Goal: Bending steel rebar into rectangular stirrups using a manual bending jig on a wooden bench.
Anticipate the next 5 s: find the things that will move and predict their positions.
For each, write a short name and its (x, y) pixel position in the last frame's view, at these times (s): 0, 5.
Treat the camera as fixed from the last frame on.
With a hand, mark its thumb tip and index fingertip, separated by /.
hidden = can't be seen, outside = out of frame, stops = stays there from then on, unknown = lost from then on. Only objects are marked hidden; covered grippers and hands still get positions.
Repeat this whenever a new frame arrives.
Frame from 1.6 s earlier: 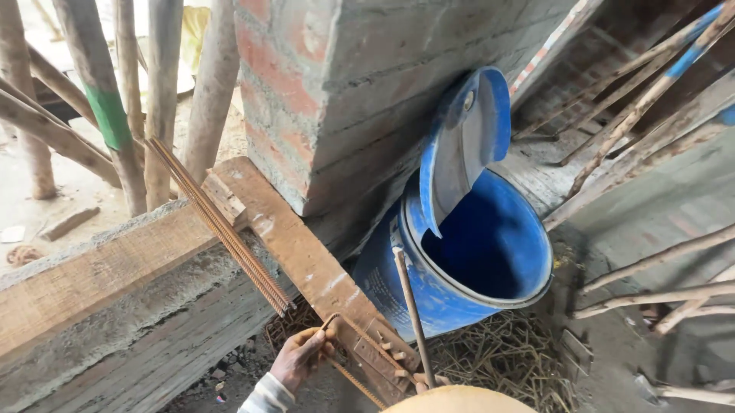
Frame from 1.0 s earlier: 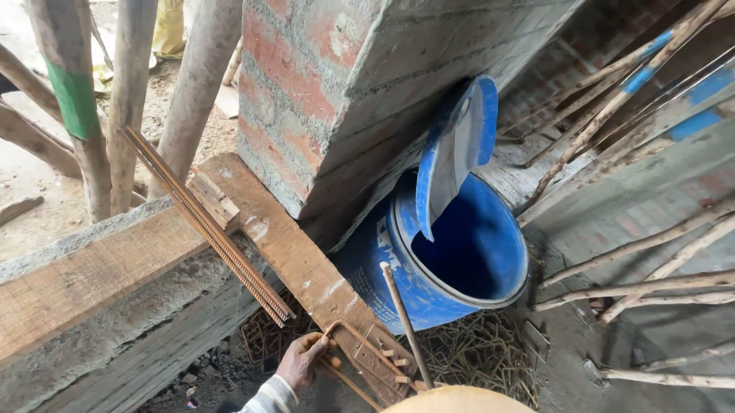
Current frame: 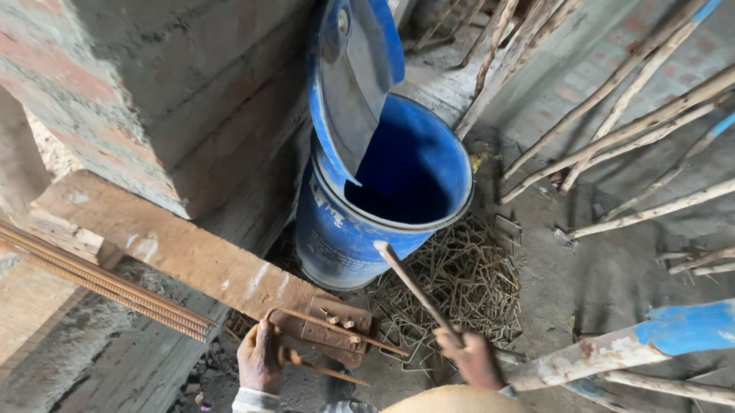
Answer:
steel bending lever: (434, 312) (370, 303)
rusty rebar stirrup: (312, 327) (333, 327)
left hand: (262, 323)/(277, 333) (298, 393)/(309, 406)
right hand: (441, 338)/(442, 340) (398, 331)/(394, 325)

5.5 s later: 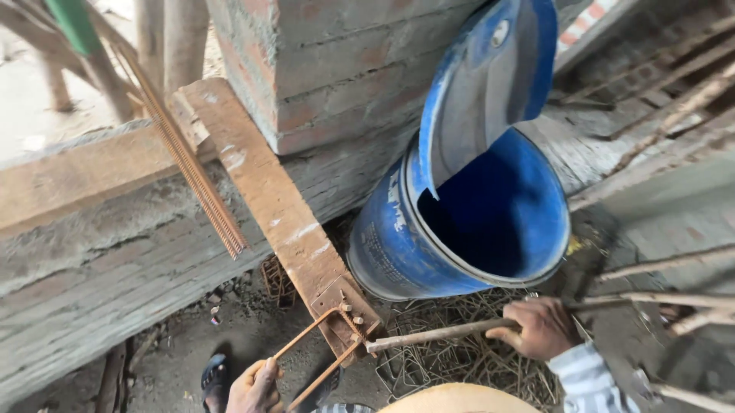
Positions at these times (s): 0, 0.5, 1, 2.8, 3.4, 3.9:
steel bending lever: (494, 326) (482, 315) (484, 341) (407, 323) (381, 315) (421, 342)
rusty rebar stirrup: (335, 327) (333, 333) (318, 346) (307, 318) (335, 317) (336, 318)
left hand: (269, 363)/(277, 376) (269, 368)/(278, 383) (266, 357)/(273, 377) (268, 324)/(267, 329) (300, 283)/(308, 297) (307, 281)/(316, 291)
right hand: (487, 334)/(513, 322) (484, 327)/(494, 313) (559, 357)/(558, 340) (395, 338)/(389, 325) (381, 340)/(382, 329) (417, 367)/(424, 361)

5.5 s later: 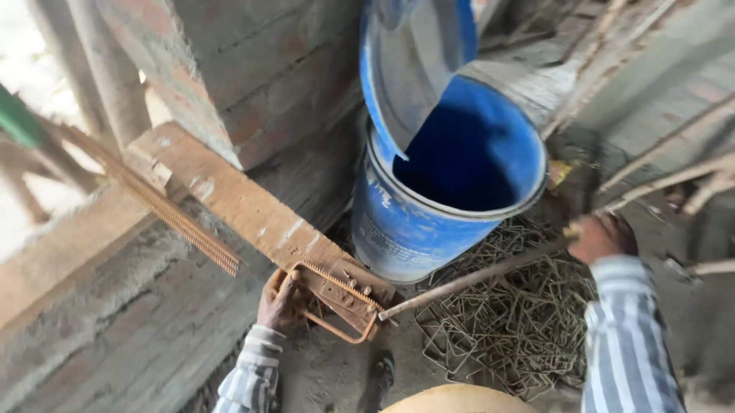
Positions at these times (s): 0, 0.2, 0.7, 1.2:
steel bending lever: (494, 271) (494, 356) hidden hidden
left hand: (294, 275)/(300, 266) (291, 265)/(299, 262) (292, 268)/(297, 277) (301, 305)/(309, 300)
right hand: (576, 246)/(572, 226) (579, 408)/(593, 396) unknown

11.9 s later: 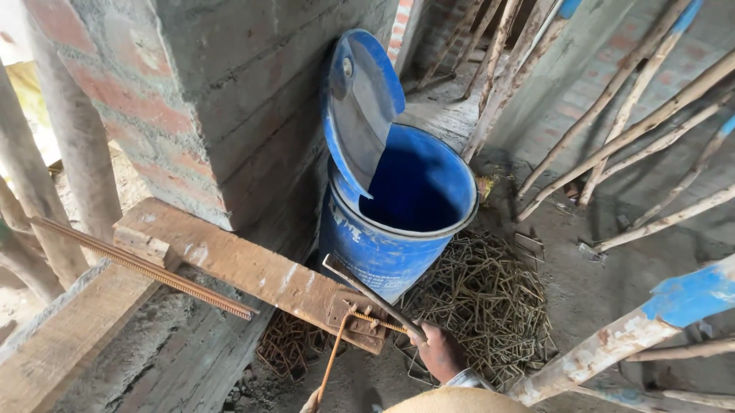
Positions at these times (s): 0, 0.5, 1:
steel bending lever: (390, 310) (486, 322) (443, 260)
right hand: (411, 332)/(412, 330) (476, 326)/(489, 332) (451, 258)/(459, 238)

